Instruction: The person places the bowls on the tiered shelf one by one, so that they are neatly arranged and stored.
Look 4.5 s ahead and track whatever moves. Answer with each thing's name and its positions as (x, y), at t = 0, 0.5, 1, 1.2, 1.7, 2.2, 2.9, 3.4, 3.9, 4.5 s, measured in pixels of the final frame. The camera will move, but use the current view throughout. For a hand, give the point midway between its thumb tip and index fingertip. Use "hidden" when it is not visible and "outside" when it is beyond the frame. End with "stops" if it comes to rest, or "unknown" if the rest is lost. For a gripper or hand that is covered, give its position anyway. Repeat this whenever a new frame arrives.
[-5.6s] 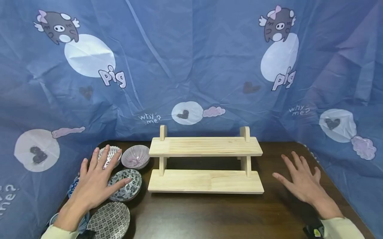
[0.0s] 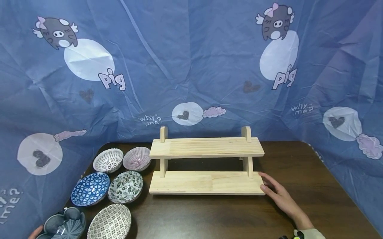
dark blue flower-shaped bowl: hidden (63, 222) (75, 210) (82, 205) (103, 190) (120, 181) (139, 173) (152, 167) (164, 161) (178, 153)

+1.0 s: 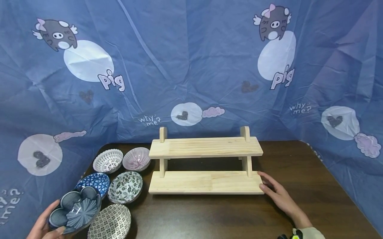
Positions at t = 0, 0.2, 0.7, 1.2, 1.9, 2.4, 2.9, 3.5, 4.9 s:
dark blue flower-shaped bowl: (75, 210) (82, 205) (103, 190) (121, 181) (140, 173) (153, 167) (165, 160) (179, 153) (212, 140)
left hand: (67, 207) (72, 202) (94, 186) (111, 177) (129, 168) (142, 162) (153, 156) (168, 150) (199, 138)

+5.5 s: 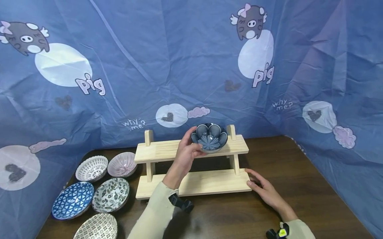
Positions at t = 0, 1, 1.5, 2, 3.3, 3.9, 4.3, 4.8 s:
dark blue flower-shaped bowl: (209, 137) (222, 135) (224, 135) stops
left hand: (197, 135) (209, 132) (212, 132) (213, 132) (180, 141) (152, 158) (105, 176) (56, 203)

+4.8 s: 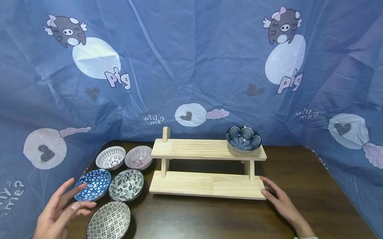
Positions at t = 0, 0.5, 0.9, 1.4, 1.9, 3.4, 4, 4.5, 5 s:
gray and white lattice-patterned bowl: (109, 222) (109, 222) (109, 222) (109, 222) (108, 222) (109, 222) (106, 222) (109, 215) (118, 202)
left hand: (80, 187) (73, 203) (79, 211) (90, 216) (96, 216) (96, 221) (94, 220) (96, 213) (104, 200)

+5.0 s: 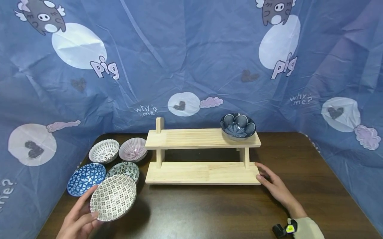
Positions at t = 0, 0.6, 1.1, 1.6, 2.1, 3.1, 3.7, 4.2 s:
gray and white lattice-patterned bowl: (113, 197) (123, 181) (136, 167) (151, 154) (162, 144) (186, 131) (194, 127) (199, 127)
left hand: (100, 195) (110, 177) (122, 163) (137, 151) (149, 140) (172, 128) (180, 126) (185, 125)

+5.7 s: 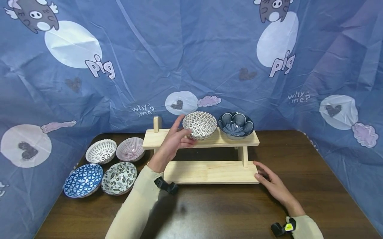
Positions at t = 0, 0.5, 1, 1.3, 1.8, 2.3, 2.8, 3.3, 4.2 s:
left hand: (185, 122) (178, 122) (166, 129) (154, 134) (122, 145) (81, 162) (55, 179) (55, 186) (72, 183)

